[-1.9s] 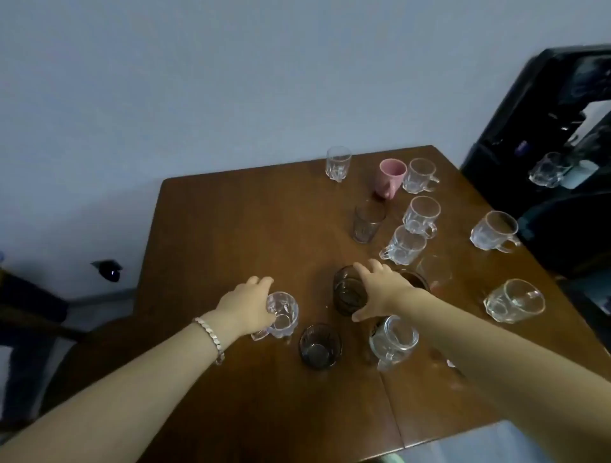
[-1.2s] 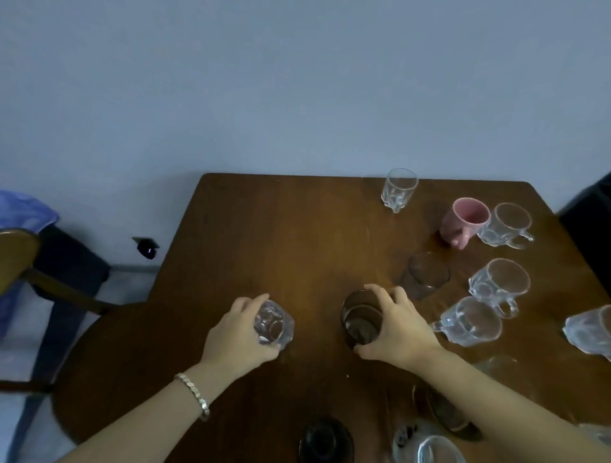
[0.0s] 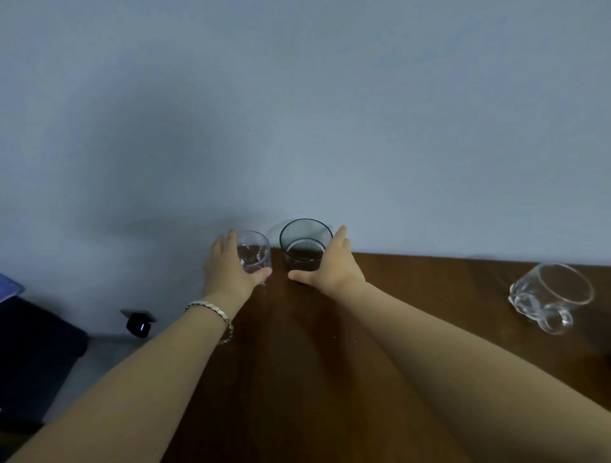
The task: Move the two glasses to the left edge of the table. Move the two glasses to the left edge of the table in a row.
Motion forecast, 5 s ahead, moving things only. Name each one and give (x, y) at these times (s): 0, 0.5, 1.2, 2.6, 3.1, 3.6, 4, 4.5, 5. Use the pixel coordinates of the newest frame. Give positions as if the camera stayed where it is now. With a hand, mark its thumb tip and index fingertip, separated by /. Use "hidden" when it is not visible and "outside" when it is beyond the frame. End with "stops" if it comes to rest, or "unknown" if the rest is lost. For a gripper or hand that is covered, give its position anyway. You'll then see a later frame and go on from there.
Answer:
clear glass mug: outside outside outside (399, 295) (366, 252) (357, 256) stops
ribbed grey tumbler: hidden hidden outside (525, 364) (415, 254) (408, 254) stops
clear glass mug: (550, 296) (550, 296) (550, 296) (550, 296) (550, 296) (550, 296) (546, 297) (454, 260) (455, 263)
left hand: (270, 271)/(235, 234) (440, 462)/(427, 440) outside (427, 317)/(383, 263) (384, 266)/(357, 235) (410, 293)/(400, 278) (431, 377)/(417, 372) (388, 357)/(381, 353) outside
right hand: (289, 274)/(341, 226) outside outside (526, 399)/(534, 312) (408, 266)/(430, 225) (511, 278)/(518, 240) (543, 310)/(569, 276) (452, 267)/(478, 233) outside

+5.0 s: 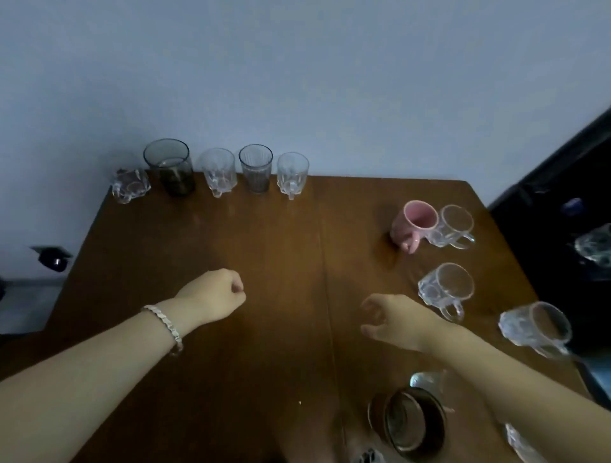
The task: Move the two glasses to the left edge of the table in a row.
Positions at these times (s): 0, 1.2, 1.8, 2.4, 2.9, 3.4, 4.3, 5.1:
dark ribbed tumbler: hidden (247, 439) (109, 226) (118, 210) (108, 214) stops
dark glass with orange band: (408, 422) (351, 367) (219, 259) (162, 204) (159, 207) stops
glass jar mug: outside outside outside outside outside outside outside (187, 279)
clear glass mug: (446, 287) (446, 287) (446, 287) (446, 287) (446, 287) (446, 287) (502, 326) (308, 293)
left hand: (243, 290)/(245, 288) outside/(240, 409) (118, 239)/(81, 201) (116, 223)/(96, 181) (163, 283)/(170, 279) (351, 371)/(350, 360) outside (202, 282)/(176, 249)
right hand: (356, 328)/(359, 304) (337, 417)/(365, 317) (196, 284)/(218, 225) (126, 217)/(172, 171) (243, 302)/(259, 287) (472, 337)/(472, 322) (521, 371)/(534, 299) (285, 323)/(311, 258)

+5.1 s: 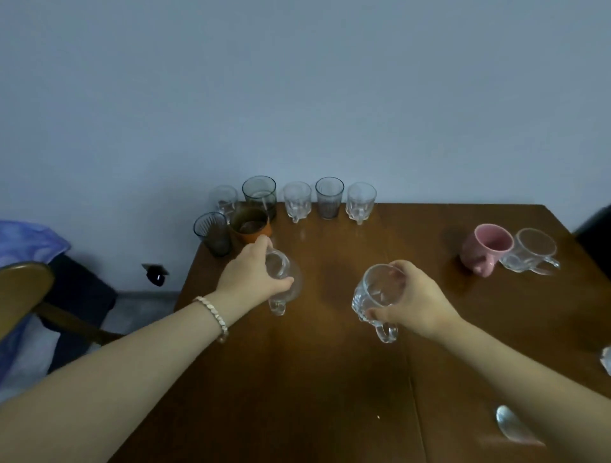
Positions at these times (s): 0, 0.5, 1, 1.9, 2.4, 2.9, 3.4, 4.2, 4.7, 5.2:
glass jar mug: (282, 276) (292, 228) (295, 226) (290, 228) stops
clear glass mug: (379, 295) (340, 246) (322, 230) stops
clear tumbler with red print: (520, 424) (520, 424) (520, 424) (520, 424) outside outside (576, 385) (362, 233) stops
clear glass mug: outside outside outside outside outside outside (433, 364) (256, 278) (221, 312) (217, 303)
left hand: (296, 278)/(276, 251) (302, 227)/(291, 207) (302, 226)/(290, 198) (472, 385)/(464, 378) (569, 444)/(550, 421) outside (475, 403)/(435, 334) (266, 288)/(253, 253) (205, 324)/(234, 292) (230, 310)/(199, 280)
right hand: (363, 314)/(383, 263) (322, 250)/(345, 220) (308, 239)/(337, 206) (549, 454)/(570, 376) outside outside (586, 416)/(586, 354) (346, 235)/(371, 215) (343, 295)/(352, 291) (307, 339)/(317, 326)

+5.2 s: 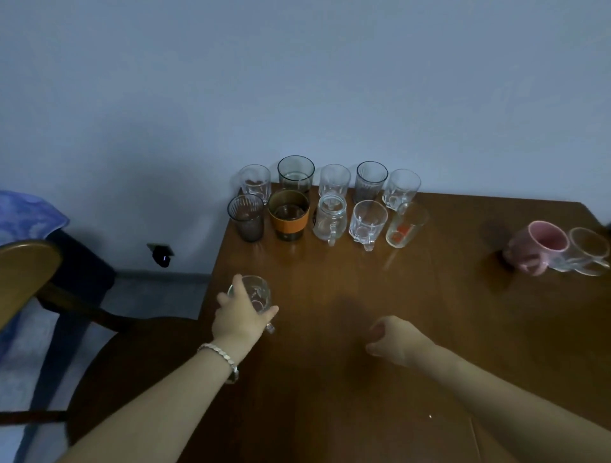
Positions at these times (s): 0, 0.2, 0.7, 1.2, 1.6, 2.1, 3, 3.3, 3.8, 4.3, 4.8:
clear glass mug: (253, 297) (245, 278) (238, 257) (230, 261) stops
clear glass mug: outside outside outside outside outside outside outside (455, 324) (299, 263) (287, 261) (275, 259)
clear glass mug: outside outside outside outside outside outside outside (582, 393) (387, 314) (327, 266) (319, 264)
left hand: (278, 308)/(240, 273) (256, 298)/(239, 254) (253, 283)/(239, 239) (476, 390)/(468, 378) outside/(596, 454) outside outside (505, 357)/(491, 307) (306, 283)/(305, 234) (288, 274)/(290, 229) (319, 273)/(319, 252)
right hand: (366, 343)/(370, 328) (366, 354)/(368, 344) (366, 354)/(368, 341) outside/(584, 435) outside outside outside outside/(589, 355) (384, 330)/(397, 270) (323, 279)/(325, 236) (374, 318)/(372, 299)

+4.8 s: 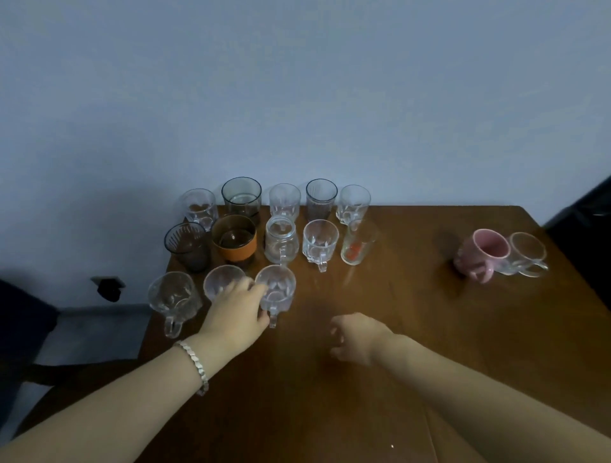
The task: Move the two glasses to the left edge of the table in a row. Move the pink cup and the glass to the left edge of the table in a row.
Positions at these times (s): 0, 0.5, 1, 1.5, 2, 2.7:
pink cup: (482, 253) (482, 253) (487, 251) (473, 264) (368, 325) (332, 284)
clear glass mug: (522, 254) (522, 254) (522, 254) (517, 251) (477, 308) (396, 317)
left hand: (268, 306)/(268, 281) (474, 335)/(459, 322) (519, 276)/(484, 229) (503, 282)/(484, 250) (404, 348)/(364, 295) (346, 299)/(322, 258)
right hand: (331, 348)/(329, 326) (556, 376)/(549, 363) (601, 315)/(585, 305) (523, 264)/(516, 228) (481, 323)/(474, 271) (383, 323)/(406, 284)

